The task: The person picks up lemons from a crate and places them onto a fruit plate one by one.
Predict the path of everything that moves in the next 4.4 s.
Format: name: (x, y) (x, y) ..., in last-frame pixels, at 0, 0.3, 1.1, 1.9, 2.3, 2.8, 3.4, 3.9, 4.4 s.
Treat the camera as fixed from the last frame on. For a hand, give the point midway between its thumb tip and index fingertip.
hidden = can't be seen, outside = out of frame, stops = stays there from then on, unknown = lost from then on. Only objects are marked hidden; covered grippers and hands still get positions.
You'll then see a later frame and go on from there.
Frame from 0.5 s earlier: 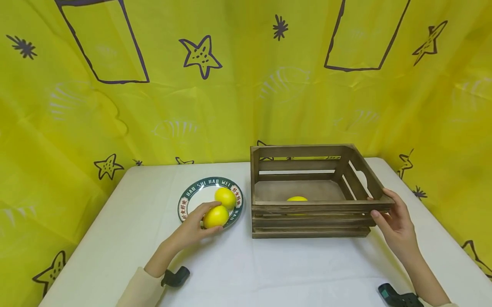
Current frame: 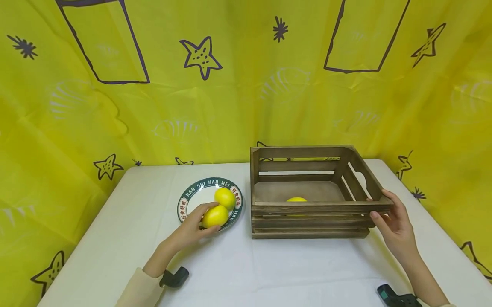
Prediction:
left hand: (222, 216) (222, 216) (222, 213) (233, 197) (246, 180) (270, 175) (294, 184) (305, 170) (323, 164)

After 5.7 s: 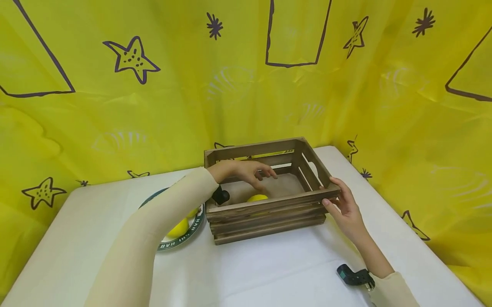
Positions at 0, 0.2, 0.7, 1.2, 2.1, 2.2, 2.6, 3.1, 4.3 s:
yellow lemon: (258, 200) (258, 200) (258, 200) (259, 199) (256, 198) (254, 199) (254, 198) (258, 194) (263, 180)
left hand: (274, 186) (271, 191) (267, 200) (264, 203) (265, 203) (263, 203) (263, 202) (267, 196) (273, 181)

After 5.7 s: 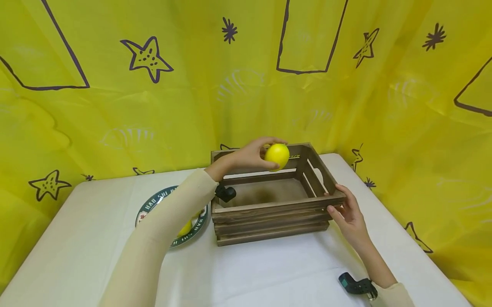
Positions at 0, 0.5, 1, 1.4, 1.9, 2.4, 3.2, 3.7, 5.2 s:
yellow lemon: (277, 156) (271, 150) (265, 148) (258, 148) (241, 154) (221, 169) (191, 186) (173, 193) (162, 209)
left hand: (286, 155) (282, 148) (275, 147) (268, 146) (251, 152) (230, 166) (195, 185) (179, 191) (167, 204)

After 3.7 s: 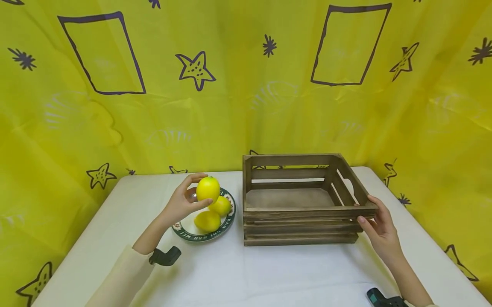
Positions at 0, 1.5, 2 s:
yellow lemon: (208, 190) (194, 205) (197, 205)
left hand: (213, 189) (199, 201) (198, 199)

